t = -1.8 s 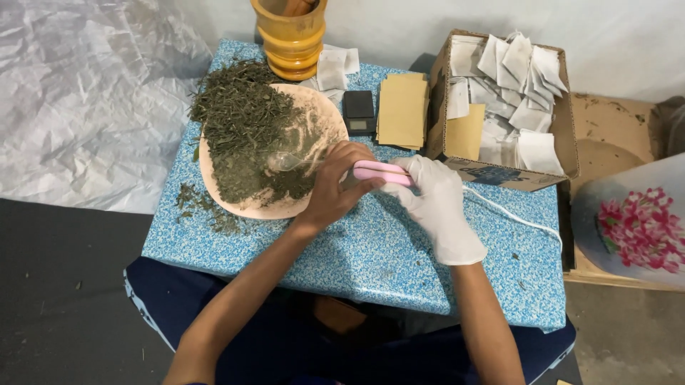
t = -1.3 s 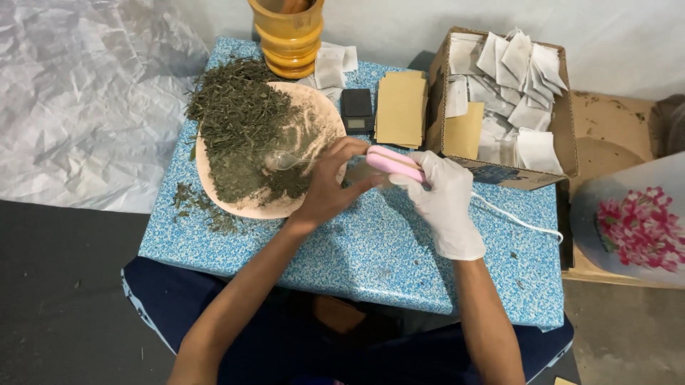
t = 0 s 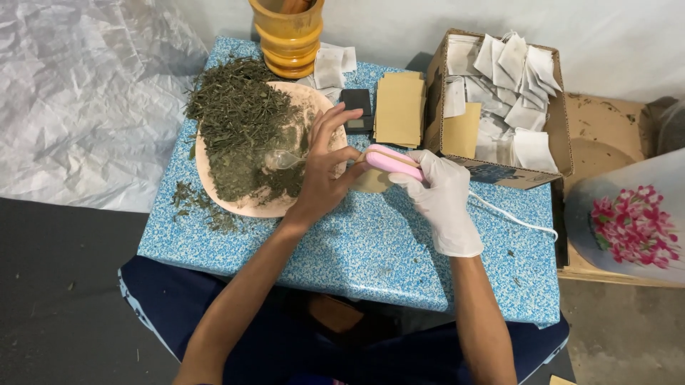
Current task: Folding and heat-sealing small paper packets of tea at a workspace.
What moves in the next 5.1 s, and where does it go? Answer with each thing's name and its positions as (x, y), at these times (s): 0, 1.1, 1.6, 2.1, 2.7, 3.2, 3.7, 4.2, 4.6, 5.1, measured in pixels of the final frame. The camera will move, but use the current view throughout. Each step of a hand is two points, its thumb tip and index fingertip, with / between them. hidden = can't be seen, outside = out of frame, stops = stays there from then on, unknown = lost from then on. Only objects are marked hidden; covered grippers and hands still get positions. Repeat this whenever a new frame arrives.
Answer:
brown paper tea packet: (371, 178) (370, 171) (367, 168) (366, 166) (370, 167) (365, 168) (364, 169) (365, 167) (364, 166) (358, 165)
left hand: (376, 162)/(365, 163) (368, 158)/(358, 160) (364, 152)/(352, 158) (365, 150)/(352, 158) (367, 149)/(349, 158) (368, 154)/(351, 161) (368, 157)/(365, 157) (368, 156)/(361, 159) (369, 155)/(352, 165) (363, 152)/(351, 164)

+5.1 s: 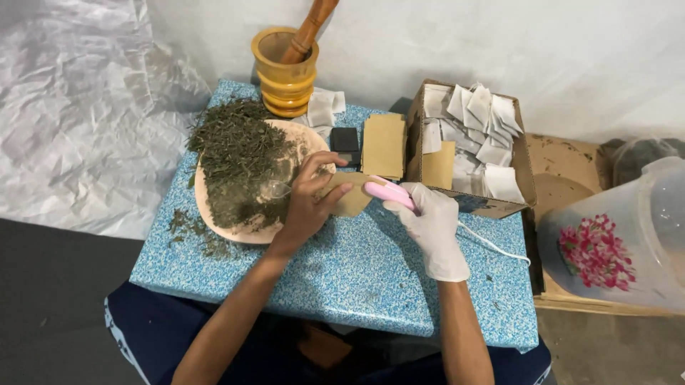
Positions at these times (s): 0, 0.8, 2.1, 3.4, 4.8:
brown paper tea packet: (347, 194) (346, 193) (349, 193) (364, 204) (365, 209)
left hand: (351, 182)/(340, 193) (349, 180)/(336, 193) (347, 184)/(345, 189) (357, 190)/(365, 197) (360, 192)/(368, 197)
right hand: (380, 206)/(397, 194) (382, 205)/(399, 193) (388, 206)/(412, 191) (372, 210)/(398, 181) (368, 213)/(394, 197)

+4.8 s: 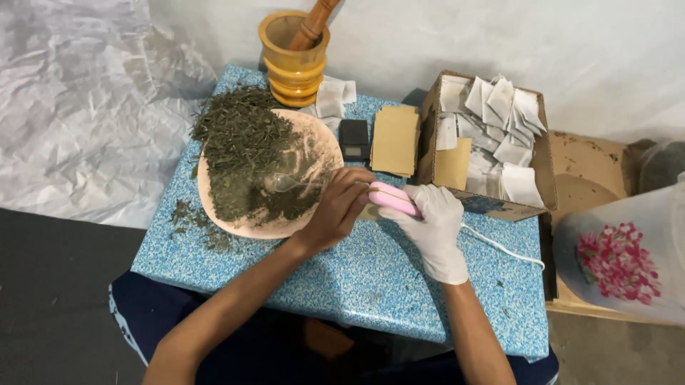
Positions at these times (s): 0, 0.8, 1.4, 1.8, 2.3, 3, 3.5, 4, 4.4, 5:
pink handheld heat sealer: (395, 199) (396, 196) (388, 201) (387, 197) (390, 196) (398, 193) (400, 191) stops
left hand: (367, 192)/(375, 197) (374, 193)/(374, 195) (383, 205)/(383, 190) (380, 200)/(382, 187) (381, 203)/(381, 186) (378, 189)/(370, 195) (375, 188)/(369, 191) (373, 184)/(365, 189) stops
right hand: (375, 213)/(403, 197) (378, 208)/(402, 191) (375, 214)/(395, 197) (378, 210)/(397, 193) (381, 207)/(402, 194) (385, 202)/(407, 192) (386, 201)/(409, 192) (387, 199)/(410, 192) (390, 198)/(412, 191) (391, 199)/(415, 190)

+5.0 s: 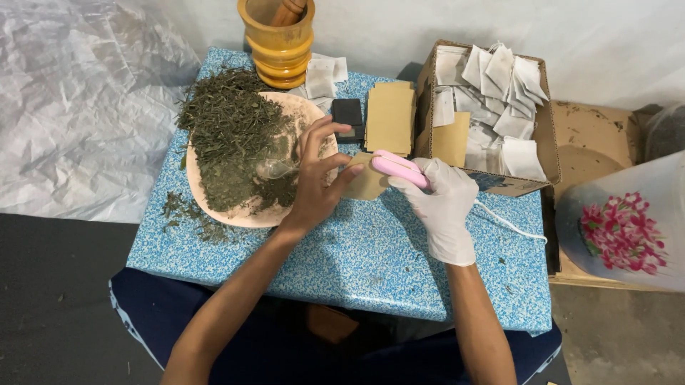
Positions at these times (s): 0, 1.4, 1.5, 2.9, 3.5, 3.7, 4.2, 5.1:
pink handheld heat sealer: (400, 169) (407, 166) (408, 167) (429, 161) (402, 169) (396, 172) (390, 177) (388, 178)
brown paper tea packet: (365, 179) (361, 172) (360, 171) (339, 156) (360, 174) (364, 179) (369, 190) (368, 191)
left hand: (363, 164)/(356, 169) (355, 158)/(347, 166) (354, 159)/(346, 166) (326, 144)/(323, 155) (356, 165)/(355, 177) (361, 168)/(360, 177) (367, 175)/(368, 174) (368, 177)/(370, 174)
right hand: (386, 180)/(411, 169) (392, 179)/(417, 169) (393, 178)/(418, 169) (414, 178)/(433, 162) (386, 187)/(410, 166) (381, 192)/(406, 169) (372, 195)/(401, 173) (374, 193)/(399, 175)

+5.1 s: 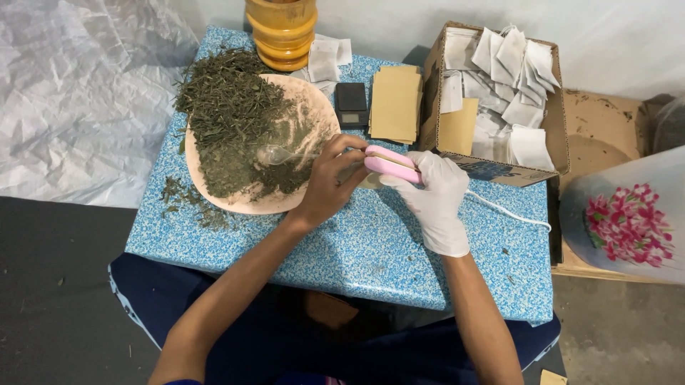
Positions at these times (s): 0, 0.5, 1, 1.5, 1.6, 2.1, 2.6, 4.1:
brown paper tea packet: (371, 179) (372, 184) (368, 187) (368, 186) (369, 186) (377, 179) (373, 176) (366, 164)
left hand: (372, 164)/(374, 161) (380, 174)/(381, 154) (377, 176)/(377, 158) (378, 177)/(378, 158) (378, 175)/(377, 158) (377, 171)/(374, 162) (374, 158)/(365, 162) (363, 151)/(357, 156)
right hand: (378, 181)/(404, 163) (375, 182)/(398, 164) (373, 179)/(397, 167) (377, 180)/(399, 171) (377, 180)/(400, 171) (386, 171)/(409, 166) (383, 172)/(407, 165) (390, 167)/(414, 164)

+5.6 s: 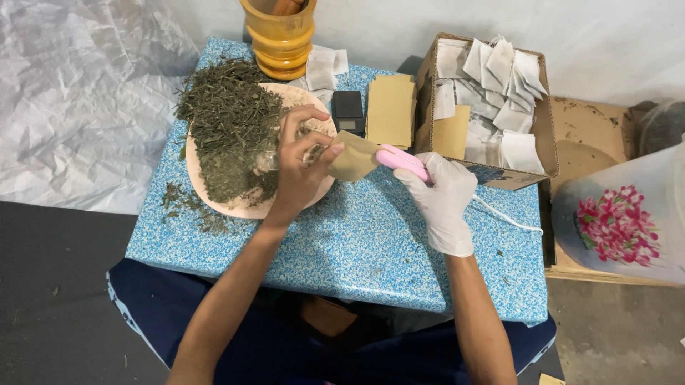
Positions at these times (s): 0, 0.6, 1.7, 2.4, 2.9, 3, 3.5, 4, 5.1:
pink handheld heat sealer: (404, 163) (424, 159) (379, 179) (402, 184) (402, 184) (402, 184) hidden hidden (370, 183)
brown paper tea packet: (354, 156) (330, 138) (331, 146) (365, 189) (368, 179) (373, 174) (382, 183) (372, 187) (348, 157)
left hand: (342, 144)/(334, 152) (321, 130)/(319, 139) (316, 129)/(310, 114) (365, 174)/(363, 147) (359, 159)/(362, 145) (358, 161)/(365, 150) (377, 181)/(369, 185) (372, 172)/(362, 181) (342, 142)/(339, 150)
right hand: (393, 170)/(415, 167) (415, 165)/(431, 168) (367, 207)/(387, 171) (384, 177)/(387, 154) (391, 173)/(397, 170) (392, 170)/(399, 168) (391, 170)/(397, 156) (385, 174)/(392, 167) (369, 209)/(384, 163)

